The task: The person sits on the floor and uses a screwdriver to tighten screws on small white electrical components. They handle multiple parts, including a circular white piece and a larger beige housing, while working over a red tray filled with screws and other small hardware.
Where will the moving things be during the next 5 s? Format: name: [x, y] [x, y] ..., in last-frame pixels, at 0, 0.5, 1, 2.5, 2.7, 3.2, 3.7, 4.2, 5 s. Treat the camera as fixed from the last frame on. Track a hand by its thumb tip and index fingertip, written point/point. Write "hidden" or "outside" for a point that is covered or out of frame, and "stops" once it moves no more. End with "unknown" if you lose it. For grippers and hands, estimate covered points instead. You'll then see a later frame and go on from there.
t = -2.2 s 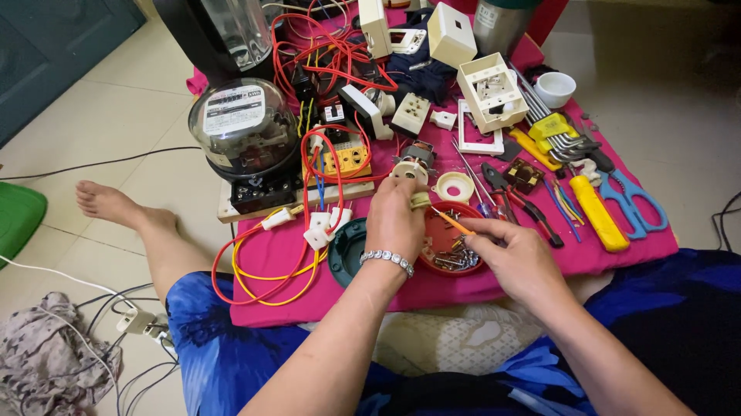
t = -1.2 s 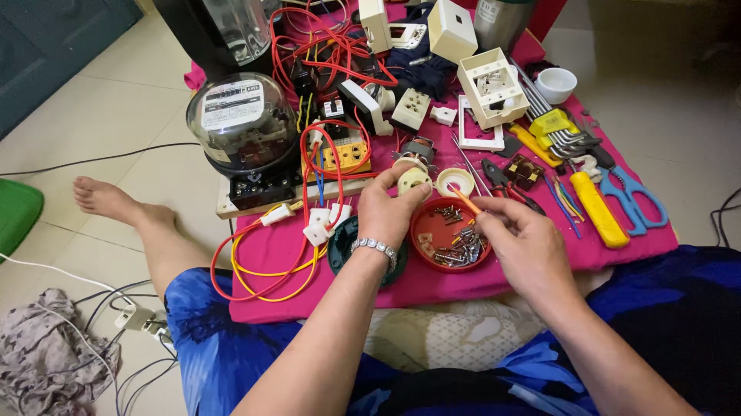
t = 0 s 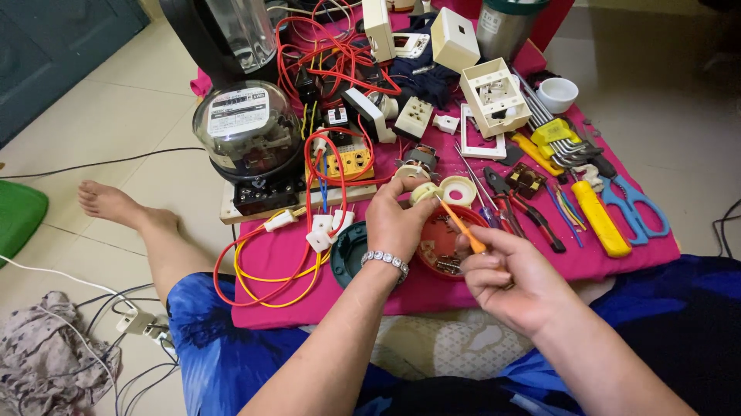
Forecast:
small orange screwdriver: [463, 229] [470, 227] [452, 219] [457, 219] [459, 222] [466, 225] [463, 221] [462, 220] [473, 231]
round cream gear carrier: [425, 195] [425, 197] [423, 197] [422, 200] [422, 200] [422, 200] [424, 200] [423, 201] [410, 192]
left hand: [436, 205]/[427, 183] [437, 206]/[427, 185] [434, 206]/[426, 186] [429, 209]/[427, 191] [426, 209]/[425, 191] [426, 211]/[427, 195] [429, 210]/[428, 194] [425, 210]/[427, 195] [415, 202]/[413, 186]
right hand: [475, 231]/[469, 234] [463, 242]/[461, 220] [455, 237]/[457, 223] [471, 241]/[468, 225] [476, 245]/[472, 224] [477, 249]/[475, 228] [476, 243]/[474, 225] [477, 244]/[474, 225] [495, 247]/[487, 233]

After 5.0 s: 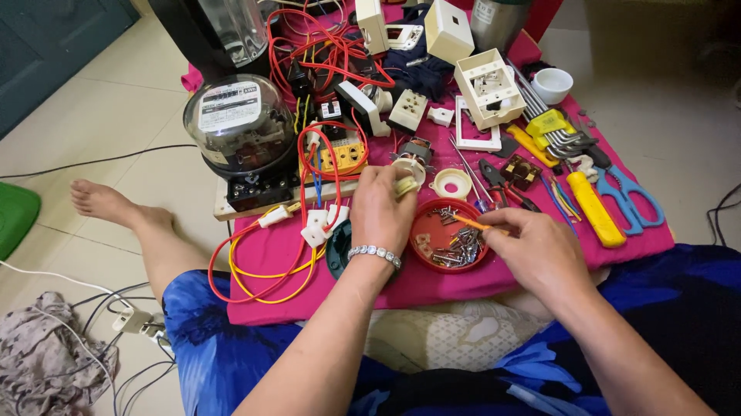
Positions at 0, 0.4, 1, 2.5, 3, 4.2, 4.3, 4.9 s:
right hand: [491, 239]/[483, 225] [480, 239]/[473, 231] [475, 236]/[468, 223] [493, 237]/[486, 230] [472, 236]/[465, 226] stops

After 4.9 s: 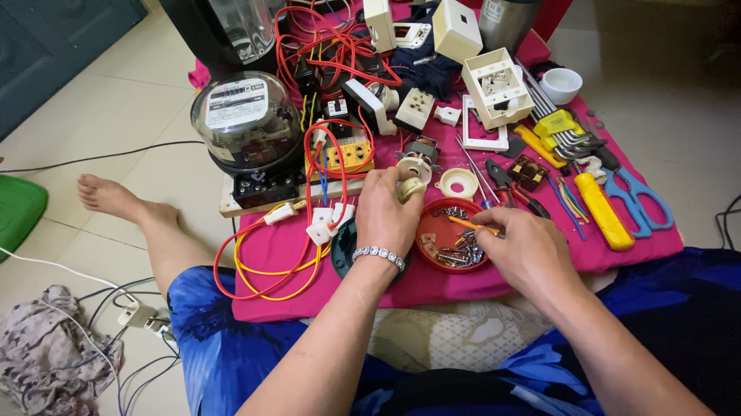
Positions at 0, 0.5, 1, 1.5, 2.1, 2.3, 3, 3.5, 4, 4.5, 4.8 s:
small orange screwdriver: [468, 224] [470, 222] [498, 183] [484, 174] [485, 179] [493, 179] [564, 177] [557, 183] [490, 161] [469, 163] [456, 170]
round cream gear carrier: [411, 188] [411, 187] [432, 176] [452, 194] [455, 195] [453, 199] [445, 194] [429, 188] [412, 179] [420, 183] [424, 186]
white ring-shaped cover plate: hidden hidden hidden hidden hidden [459, 190] [526, 192] [512, 196] [459, 185] hidden hidden
small cream plastic gear: hidden hidden hidden hidden hidden hidden [454, 196] [437, 187] [416, 180] [430, 184] [432, 186]
small cream plastic gear: hidden hidden hidden hidden hidden hidden [440, 182] [423, 175] [402, 170] [416, 172] [420, 174]
small cream plastic gear: hidden hidden hidden hidden hidden hidden [435, 200] [422, 194] [404, 188] [415, 190] [420, 193]
left hand: [417, 196]/[413, 182] [417, 194]/[411, 180] [434, 168]/[424, 167] [445, 177]/[444, 173] [446, 181]/[447, 176] [442, 182]/[447, 179] [423, 180]/[444, 185] [414, 178]/[423, 174] [396, 170]/[395, 166] [402, 169]/[404, 172] [407, 171]/[411, 170]
right hand: [481, 235]/[474, 227] [486, 234]/[478, 223] [481, 200]/[476, 208] [455, 196]/[468, 180] [455, 205]/[469, 187] [462, 196]/[471, 185] [540, 194]/[537, 195] [529, 200]/[529, 194] [470, 180]/[477, 177] [451, 185]/[451, 175] [431, 201]/[439, 181]

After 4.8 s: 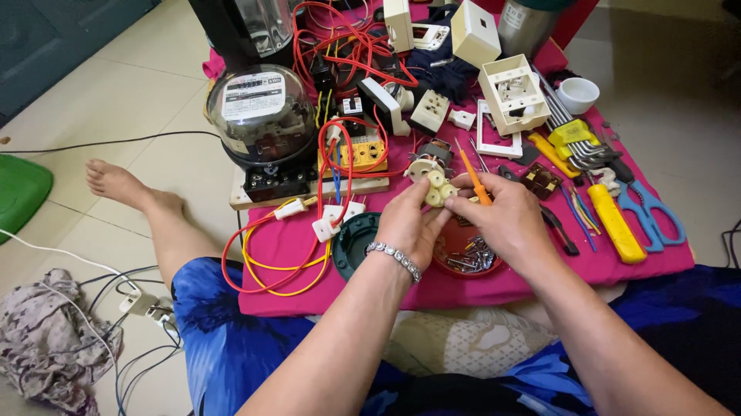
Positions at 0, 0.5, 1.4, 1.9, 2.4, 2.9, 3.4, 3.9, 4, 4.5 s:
small orange screwdriver: [474, 177] [467, 184] [491, 186] [473, 207] [468, 204] [459, 203] [457, 206] [464, 203] [460, 211] [454, 212]
round cream gear carrier: [439, 191] [437, 192] [425, 187] [416, 189] stops
small cream plastic gear: [448, 192] [447, 194] [453, 211] [456, 221] [444, 224] stops
small cream plastic gear: [435, 179] [433, 181] [420, 177] [412, 179] stops
small cream plastic gear: [434, 198] [431, 199] [419, 194] [409, 195] stops
left hand: [423, 176]/[426, 175] [420, 176]/[423, 180] [405, 174]/[416, 182] [398, 175]/[407, 183] stops
right hand: [447, 206]/[455, 187] [452, 209]/[454, 188] [474, 210]/[482, 203] [459, 236]/[464, 221] [466, 224]/[465, 219] [454, 217]/[467, 216] [454, 222]/[462, 217] [463, 226]/[463, 219] [459, 228]/[458, 220] [456, 226]/[461, 221]

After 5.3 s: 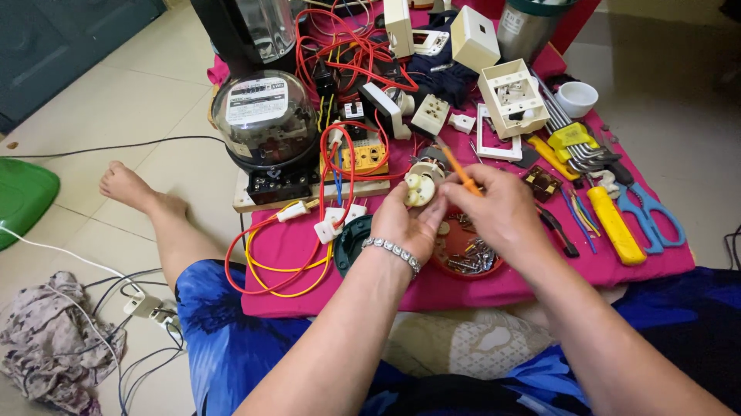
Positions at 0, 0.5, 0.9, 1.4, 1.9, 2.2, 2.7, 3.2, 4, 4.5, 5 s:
small orange screwdriver: [460, 171] [452, 208] [498, 172] [507, 170] [459, 169] [467, 164] [470, 160] [497, 166] [486, 210] [473, 218] [462, 223]
round cream gear carrier: [419, 190] [409, 183] [418, 189] [431, 197] [446, 201] [449, 203] [445, 208] [428, 200] [413, 197] stops
small cream plastic gear: [443, 228] [464, 205] [476, 192] [473, 194] hidden hidden hidden hidden hidden hidden hidden
small cream plastic gear: [413, 180] [402, 174] [413, 179] [426, 185] [441, 187] [446, 188] [453, 191] [475, 186] stops
small cream plastic gear: [415, 198] [405, 190] [413, 195] [425, 201] [440, 204] [442, 206] [437, 207] [418, 204] [405, 201] stops
left hand: [403, 180]/[417, 188] [389, 169]/[402, 177] [400, 176]/[408, 184] [412, 179]/[419, 186] [426, 181]/[433, 189] [433, 183]/[439, 192] [432, 182]/[437, 193] [410, 184]/[427, 186] [390, 183]/[413, 186] stops
right hand: [446, 191]/[449, 186] [447, 229]/[454, 224] [481, 193]/[490, 191] [495, 193]/[498, 185] [444, 187]/[446, 178] [454, 185]/[453, 178] [455, 183]/[458, 186] [478, 176]/[483, 186] [477, 231]/[472, 231] [482, 241]/[478, 237] [469, 240]/[480, 239]

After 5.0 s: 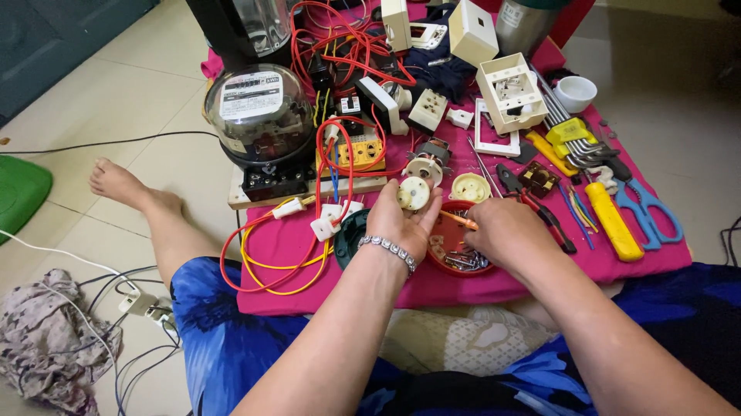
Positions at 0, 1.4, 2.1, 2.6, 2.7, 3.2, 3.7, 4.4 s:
small orange screwdriver: [461, 221] [449, 181] [468, 169] [503, 172] [501, 170] [501, 168] [472, 169] [458, 164]
round cream gear carrier: [413, 193] [439, 194] [434, 193] [417, 183] [417, 184] [399, 181] [401, 188] [421, 189]
small cream plastic gear: [404, 198] [432, 195] [462, 194] [482, 194] [480, 192] [472, 187] hidden hidden
left hand: [391, 180]/[412, 185] [408, 185]/[427, 184] [414, 182]/[429, 183] [396, 180]/[412, 182] [396, 180]/[412, 183] [373, 174]/[387, 178] [379, 176]/[388, 184] [372, 170]/[397, 172]
right hand: [468, 237]/[478, 237] [437, 211]/[448, 195] [443, 189]/[452, 189] [481, 198]/[494, 188] [481, 197]/[494, 186] [492, 190]/[490, 182] [460, 189]/[463, 183] [434, 190]/[437, 184]

